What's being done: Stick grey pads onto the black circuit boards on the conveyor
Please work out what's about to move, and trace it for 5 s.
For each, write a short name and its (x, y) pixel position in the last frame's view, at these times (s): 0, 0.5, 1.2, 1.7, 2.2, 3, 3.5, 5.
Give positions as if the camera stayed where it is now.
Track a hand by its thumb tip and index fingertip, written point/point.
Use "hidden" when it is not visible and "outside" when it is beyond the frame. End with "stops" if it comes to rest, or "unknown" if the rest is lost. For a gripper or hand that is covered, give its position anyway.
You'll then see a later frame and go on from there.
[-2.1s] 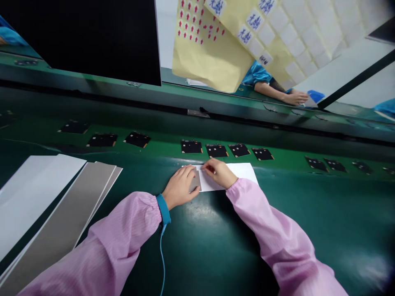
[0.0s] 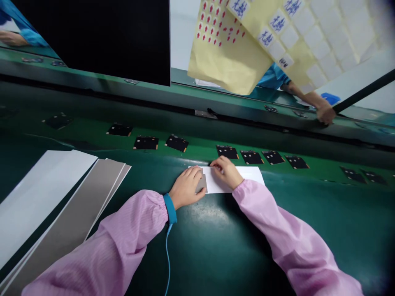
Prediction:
small grey pad: hidden (204, 173) (196, 141) (200, 144) (206, 146) hidden hidden hidden
right hand: (216, 166)/(211, 165) (206, 173)/(206, 175) (198, 141)/(197, 142) (201, 145)/(201, 146) (213, 151)/(205, 148) (211, 175)/(207, 175) (207, 176)/(206, 178) (215, 168)/(211, 168)

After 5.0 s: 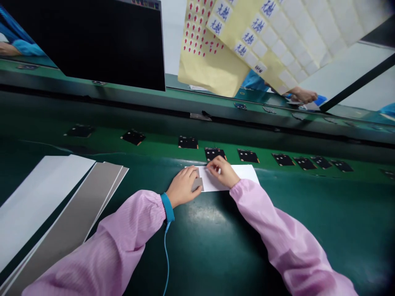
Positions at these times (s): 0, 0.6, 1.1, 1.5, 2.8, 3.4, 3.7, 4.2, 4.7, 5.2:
small grey pad: (206, 168) (201, 177) (201, 143) (206, 143) hidden hidden hidden hidden hidden hidden
small grey pad: hidden hidden hidden hidden (200, 179) (203, 167) (185, 143) (192, 142) (198, 144) hidden
right hand: (210, 167)/(206, 167) (205, 177)/(203, 180) (203, 142)/(202, 143) (208, 142)/(207, 142) (204, 180)/(202, 181) (205, 167)/(203, 169) (187, 141)/(186, 143) (193, 142)/(193, 143) (204, 151)/(197, 143) (205, 183)/(202, 183)

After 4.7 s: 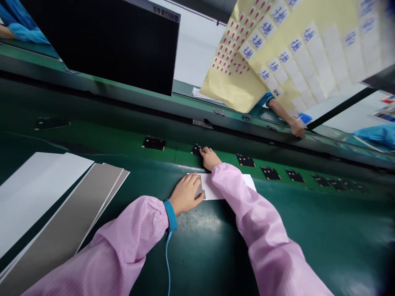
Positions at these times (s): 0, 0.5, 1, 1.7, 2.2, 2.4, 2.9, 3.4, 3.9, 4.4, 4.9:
small grey pad: hidden hidden hidden hidden hidden (202, 186) (205, 184) (199, 148) (204, 150) (213, 152) hidden
right hand: (206, 158)/(198, 150) (207, 190)/(204, 190) (204, 188)/(204, 189) (202, 187)/(203, 187) (200, 187)/(203, 187) (200, 186)/(203, 186) (208, 183)/(207, 185) (200, 149)/(199, 149) (207, 151)/(205, 149) (217, 163)/(211, 153) (209, 197)/(205, 195)

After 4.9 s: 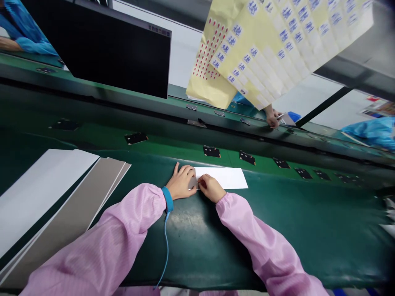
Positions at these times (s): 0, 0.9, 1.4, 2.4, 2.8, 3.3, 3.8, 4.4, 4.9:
small grey pad: (197, 183) (201, 173) (162, 141) (165, 142) hidden hidden hidden hidden hidden
left hand: (195, 187)/(196, 178) (196, 187)/(196, 178) (196, 189)/(197, 173) (197, 186)/(196, 174) (195, 185)/(198, 173) (195, 184)/(198, 176) (199, 184)/(201, 176) (197, 186)/(201, 186) (198, 188)/(203, 187)
right hand: (202, 185)/(198, 184) (204, 173)/(203, 176) (163, 141)/(163, 142) (169, 143)/(165, 144) (176, 149)/(171, 143) (198, 187)/(197, 174) (202, 184)/(202, 183) (206, 185)/(202, 184) (202, 184)/(202, 183)

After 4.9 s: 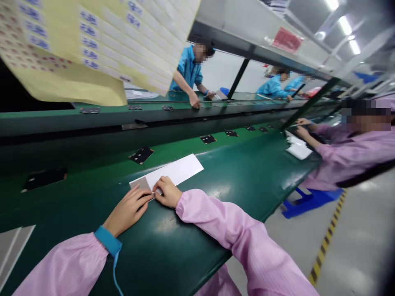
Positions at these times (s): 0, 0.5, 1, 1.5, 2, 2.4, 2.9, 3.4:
small grey pad: hidden hidden hidden hidden (155, 188) (130, 166) (114, 159) (120, 157)
right hand: (155, 194)/(154, 192) (154, 193)/(155, 191) (154, 194)/(155, 193) (153, 194)/(155, 193) (156, 186)/(158, 187) (130, 164)/(131, 166) (114, 158)/(115, 159) (122, 158)/(122, 159)

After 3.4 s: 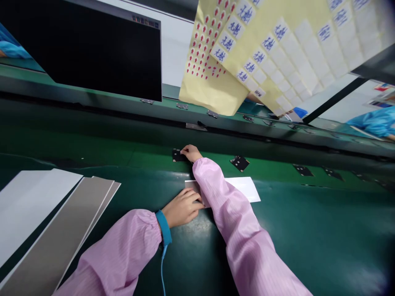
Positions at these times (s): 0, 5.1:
right hand: (181, 153)/(181, 154) (186, 249)/(177, 256)

